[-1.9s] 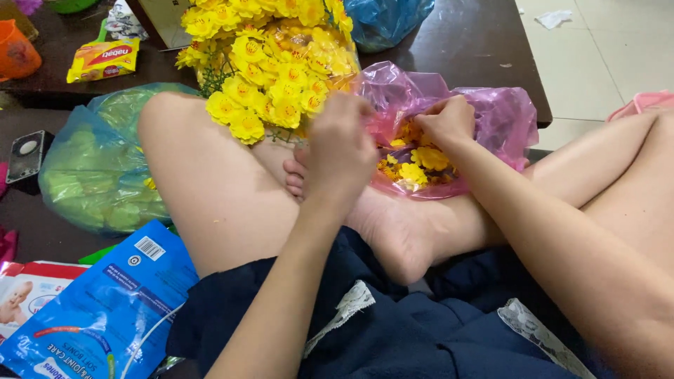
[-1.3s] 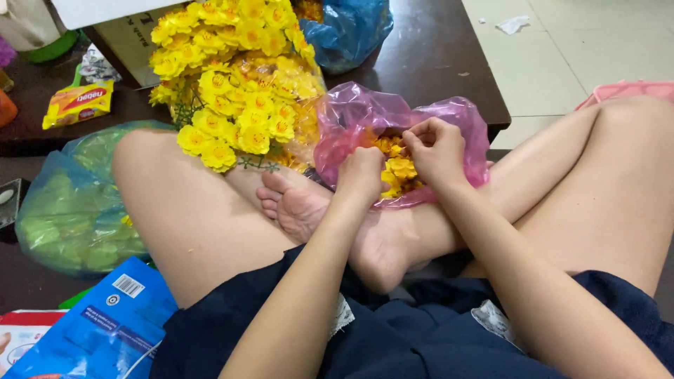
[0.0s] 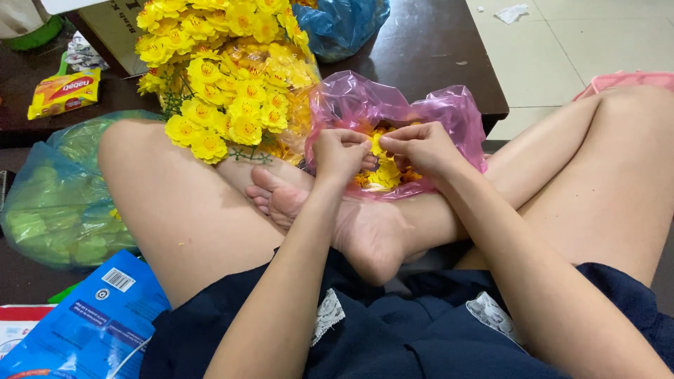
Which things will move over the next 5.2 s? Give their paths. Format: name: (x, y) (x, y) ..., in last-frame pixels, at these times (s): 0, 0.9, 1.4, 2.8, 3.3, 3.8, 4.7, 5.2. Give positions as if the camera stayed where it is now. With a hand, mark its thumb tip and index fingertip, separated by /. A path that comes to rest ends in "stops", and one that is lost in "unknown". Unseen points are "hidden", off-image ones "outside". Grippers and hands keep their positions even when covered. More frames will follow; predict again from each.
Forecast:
yellow artificial flower head: (376, 144) (384, 139) (385, 136) (379, 135) (382, 135) (376, 128) (361, 139) (362, 135)
left hand: (370, 145)/(369, 140) (378, 129)/(374, 137) (378, 126)/(377, 135) (373, 134)/(375, 134) (384, 132)/(373, 125) (357, 124)/(353, 120) (356, 130)/(352, 127) (355, 133)/(353, 119)
right hand: (382, 139)/(384, 138) (390, 148)/(378, 128) (387, 145)/(381, 125) (378, 148)/(377, 138) (380, 145)/(388, 145) (387, 129)/(388, 130) (381, 160)/(381, 157) (376, 140)/(376, 124)

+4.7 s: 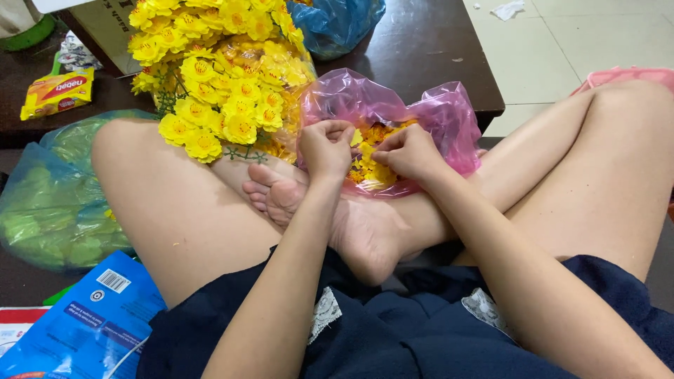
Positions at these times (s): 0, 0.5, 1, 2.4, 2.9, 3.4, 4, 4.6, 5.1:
yellow artificial flower head: (356, 138) (356, 134) (367, 132) (414, 114) (422, 114) (423, 118) (405, 122) (413, 121) (416, 120)
yellow fabric petal layer: hidden hidden hidden hidden hidden (388, 132) (388, 121) (398, 120) (398, 120)
left hand: (350, 129)/(346, 126) (350, 132)/(347, 117) (358, 131)/(351, 112) (399, 166)/(386, 147) (398, 164)/(388, 151) (384, 137)/(384, 133) (388, 124)/(381, 121) (397, 122)/(384, 114) (396, 122)/(382, 117)
right hand: (376, 158)/(376, 155) (370, 138)/(370, 122) (371, 138)/(373, 133) (402, 113)/(420, 104) (411, 107)/(417, 109) (406, 111)/(421, 109) (385, 130)/(401, 115) (403, 114)/(415, 116) (403, 111)/(415, 115)

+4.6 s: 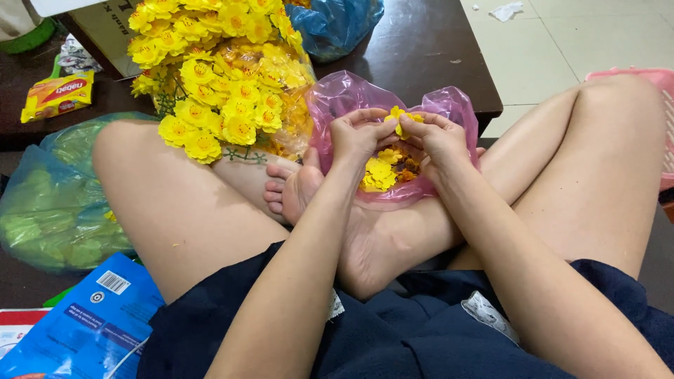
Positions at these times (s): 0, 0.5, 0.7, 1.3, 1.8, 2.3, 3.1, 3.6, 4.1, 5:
yellow artificial flower head: (412, 121) (414, 120) (414, 118) (401, 128) (417, 118) (406, 132) (372, 116) (378, 116) (376, 118) (379, 122)
yellow fabric petal layer: (396, 120) (396, 120) (396, 122) (390, 120) (392, 128) (369, 129) hidden hidden hidden hidden
left hand: (395, 122)/(382, 114) (395, 122)/(381, 117) (391, 123)/(383, 118) (390, 132)/(378, 117) (372, 139)/(369, 122) (371, 140)/(372, 120) (369, 117)/(366, 110) (370, 118)/(370, 109) (371, 120)/(371, 109) (372, 129)/(373, 115)
right hand: (401, 114)/(414, 115) (401, 110)/(413, 114) (403, 112)/(414, 116) (399, 115)/(408, 117) (417, 113)/(428, 113) (390, 139)/(409, 128) (376, 127)/(381, 117) (376, 128)/(381, 117) (377, 127)/(383, 117) (380, 131)/(391, 124)

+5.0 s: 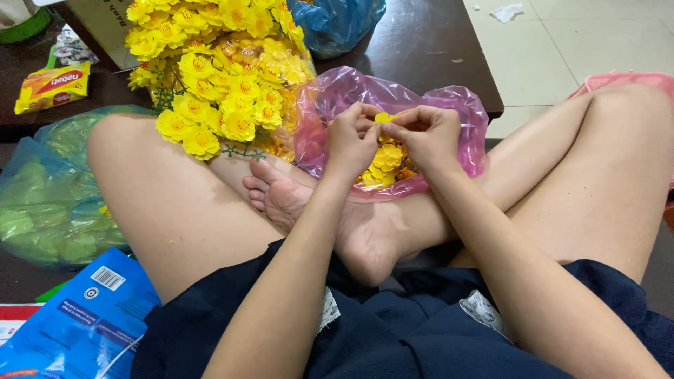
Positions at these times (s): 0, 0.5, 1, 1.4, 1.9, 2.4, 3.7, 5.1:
yellow artificial flower head: (383, 120) (397, 123) (412, 121) (417, 117) (414, 119) (427, 115) (431, 112) (387, 122)
left hand: (376, 128)/(378, 113) (383, 132)/(381, 111) (392, 175)/(394, 163) (383, 159)/(391, 153) (395, 134)/(388, 117) (402, 141)/(383, 113) (409, 133)/(398, 127) (377, 119)/(376, 117)
right hand: (385, 130)/(396, 122) (383, 120)/(390, 115) (409, 112)/(413, 111) (414, 107)/(416, 110) (393, 128)/(412, 113) (406, 122)/(428, 106) (411, 114)/(436, 100) (380, 138)/(386, 125)

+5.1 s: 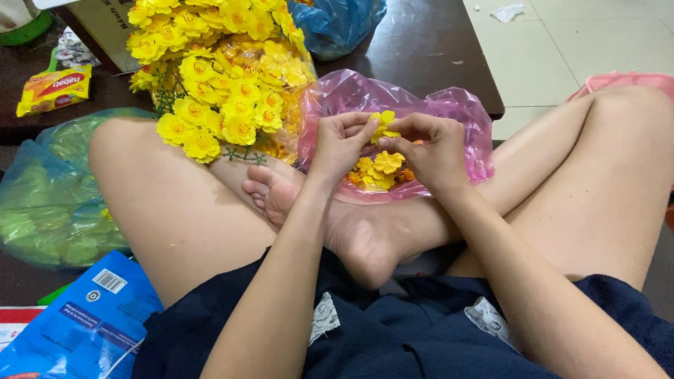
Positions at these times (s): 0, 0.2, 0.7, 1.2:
yellow artificial flower head: (385, 124) (385, 125) (394, 120) (402, 125)
left hand: (375, 121)/(375, 118) (377, 123)/(376, 117) (380, 119)/(384, 116) (371, 124)/(371, 132)
right hand: (379, 140)/(384, 127) (379, 140)/(386, 128) (384, 128)/(400, 118) (395, 121)/(403, 115)

